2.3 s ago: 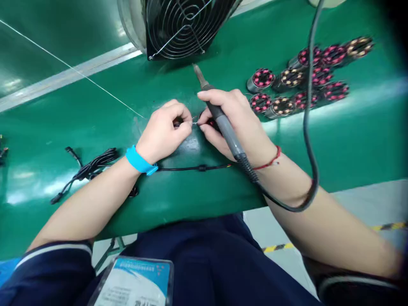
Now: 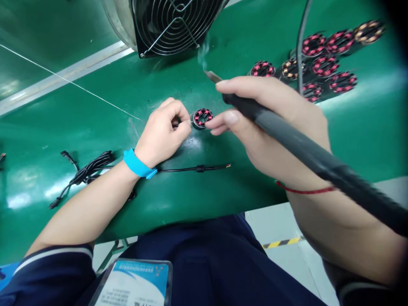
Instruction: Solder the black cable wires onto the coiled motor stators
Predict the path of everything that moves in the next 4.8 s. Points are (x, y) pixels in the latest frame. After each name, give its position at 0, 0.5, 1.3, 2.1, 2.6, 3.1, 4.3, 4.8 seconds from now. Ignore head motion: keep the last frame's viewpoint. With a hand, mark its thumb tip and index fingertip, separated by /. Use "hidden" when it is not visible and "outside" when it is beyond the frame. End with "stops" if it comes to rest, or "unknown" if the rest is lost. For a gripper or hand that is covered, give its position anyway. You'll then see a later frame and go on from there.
soldering iron: (280, 129) (217, 121) (213, 125) (202, 124) (209, 121) (240, 122) (235, 126) (214, 134)
thin solder wire: (89, 92) (79, 88) (58, 105) (38, 94) (32, 71) outside (33, 79) (47, 72)
bundled black cable: (95, 167) (94, 167) (88, 171) (84, 173) (93, 170) (82, 173) (87, 169) (87, 169)
red-coiled motor stator: (202, 118) (199, 118) (200, 123) (192, 122) (195, 120) (151, 90) stops
red-coiled motor stator: (258, 99) (258, 99) (258, 99) (258, 99) (258, 99) (258, 99) (209, 115) (192, 128)
left hand: (182, 123)/(185, 128) (182, 124)/(185, 127) (183, 119)/(178, 124) (183, 113)/(176, 126) (184, 125)/(179, 134) (117, 67)/(124, 70) (184, 127)/(184, 127) (181, 130)/(180, 133)
right hand: (221, 119)/(211, 91) (196, 125)/(188, 99) (196, 131)/(188, 98) (190, 126)/(181, 96) (194, 120)/(188, 92) (210, 117)/(210, 87) (220, 121)/(208, 94) (199, 139)/(190, 107)

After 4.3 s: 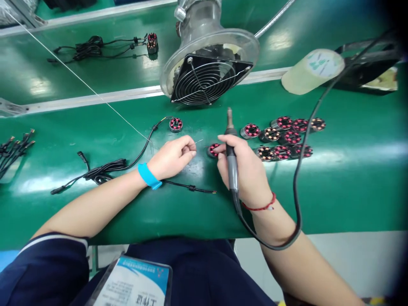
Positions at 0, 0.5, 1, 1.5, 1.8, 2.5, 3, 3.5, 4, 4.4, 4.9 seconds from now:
soldering iron: (232, 163) (216, 165) (214, 166) (217, 164) (220, 164) (222, 162) (218, 162) (217, 163) (225, 160) (244, 158) (249, 160)
thin solder wire: (102, 99) (110, 96) (110, 111) (117, 95) (117, 101) (121, 96) (121, 99) (116, 105) (113, 108) (117, 100) (115, 113)
red-coiled motor stator: (214, 150) (200, 156) (200, 158) (204, 156) (205, 155) (206, 156) (205, 156) (205, 156) (212, 153) stops
left hand: (193, 154)/(193, 154) (190, 155)/(188, 158) (195, 148)/(189, 152) (188, 142)/(186, 145) (202, 150)/(190, 157) (195, 152)/(194, 157) (191, 144)/(190, 150) (191, 142)/(192, 145) (195, 144)/(193, 151) (199, 178)/(196, 180) (204, 163)/(198, 165)
right hand: (222, 156)/(216, 137) (203, 166)/(202, 141) (200, 167)/(198, 147) (203, 163)/(202, 144) (203, 164)/(205, 142) (197, 164)/(208, 138) (202, 163)/(203, 140) (202, 164)/(201, 141) (212, 161)/(209, 137) (224, 153)/(227, 132) (216, 152)/(226, 129)

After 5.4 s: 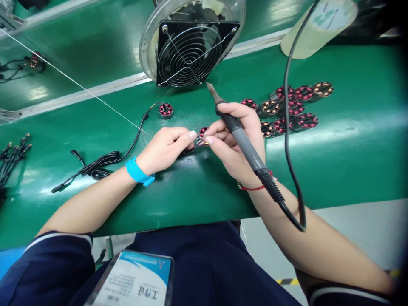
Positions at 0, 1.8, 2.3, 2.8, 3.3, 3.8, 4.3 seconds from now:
soldering iron: (241, 138) (258, 139) (252, 138) (246, 138) (218, 137) (220, 137) (257, 160)
thin solder wire: (96, 97) (108, 122) (110, 121) (108, 121) (106, 116) (107, 115) (110, 119)
left hand: (199, 133)/(188, 153) (185, 137)/(186, 139) (186, 136)/(186, 138) (187, 135)/(187, 138) (187, 134)/(187, 137) (188, 137)/(189, 139) (185, 139)/(188, 140)
right hand: (203, 140)/(216, 109) (228, 135)/(227, 131) unknown

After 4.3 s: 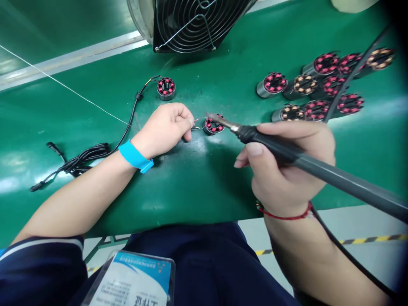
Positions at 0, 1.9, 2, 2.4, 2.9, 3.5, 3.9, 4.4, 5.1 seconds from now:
soldering iron: (300, 159) hidden (292, 145) (239, 118) (236, 120) (237, 122) (236, 123) (231, 122) (296, 167)
thin solder wire: (86, 99) (98, 105) (97, 104) (89, 99) (84, 97) (78, 73) (81, 60) (87, 72) (101, 84)
left hand: (187, 126)/(192, 128) (188, 122)/(193, 127) (189, 122)/(192, 127) (190, 122)/(193, 127) (191, 122)/(194, 123) (194, 117)/(193, 119) (188, 122)/(190, 127) stops

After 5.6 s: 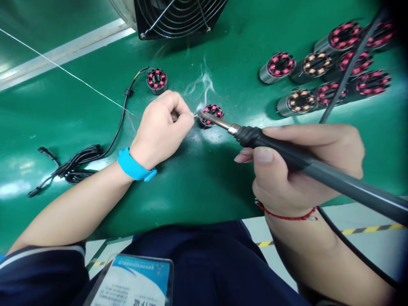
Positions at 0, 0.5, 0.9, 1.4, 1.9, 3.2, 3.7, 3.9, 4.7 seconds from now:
soldering iron: (303, 162) (311, 159) (312, 161) (319, 149) (235, 122) (235, 128) (251, 123) (303, 148) (305, 172)
thin solder wire: (89, 86) (89, 87) (86, 87) (85, 88) (75, 83) (74, 60) (79, 68) (83, 61) (100, 78)
left hand: (187, 114)/(183, 122) (187, 112)/(183, 121) (188, 111)/(184, 118) (189, 110)/(184, 116) (185, 116)/(187, 119) (186, 119)/(188, 127) (186, 120)/(187, 128) (187, 123)/(187, 131) (189, 124)/(187, 131)
right hand: (243, 151)/(256, 132) (246, 149)/(270, 122) (249, 146)/(258, 130) (256, 140)/(266, 113) (203, 120)/(198, 91) (203, 128)/(198, 100) (215, 113)/(213, 84) (239, 137)/(243, 112) (247, 157)/(256, 144)

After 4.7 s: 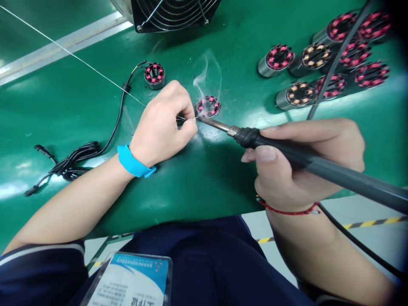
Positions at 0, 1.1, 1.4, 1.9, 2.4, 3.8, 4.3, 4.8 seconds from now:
soldering iron: (306, 162) (231, 114) (229, 111) (221, 113) (214, 117) (251, 105) (250, 101) (255, 92)
thin solder wire: (96, 71) (83, 63) (68, 72) (43, 74) (49, 68) outside outside outside
bundled black cable: (78, 157) (75, 156) (73, 157) (65, 163) (71, 160) hidden (82, 93) outside
red-coiled motor stator: (155, 75) (155, 75) (155, 75) (155, 75) (155, 75) outside outside outside
red-coiled motor stator: (208, 108) (207, 110) (203, 105) (206, 112) (198, 112) hidden hidden outside
left hand: (188, 119)/(186, 126) (187, 117)/(186, 124) (184, 112)/(188, 108) (179, 105)/(174, 112) (189, 109)/(184, 117) outside (37, 7)/(44, 42) outside
right hand: (247, 149)/(256, 136) (206, 118)/(190, 85) (208, 113)/(195, 80) (200, 119)/(193, 79) (195, 118)/(186, 87) (223, 97)/(220, 64) (224, 96)/(218, 71) (227, 89)/(223, 69)

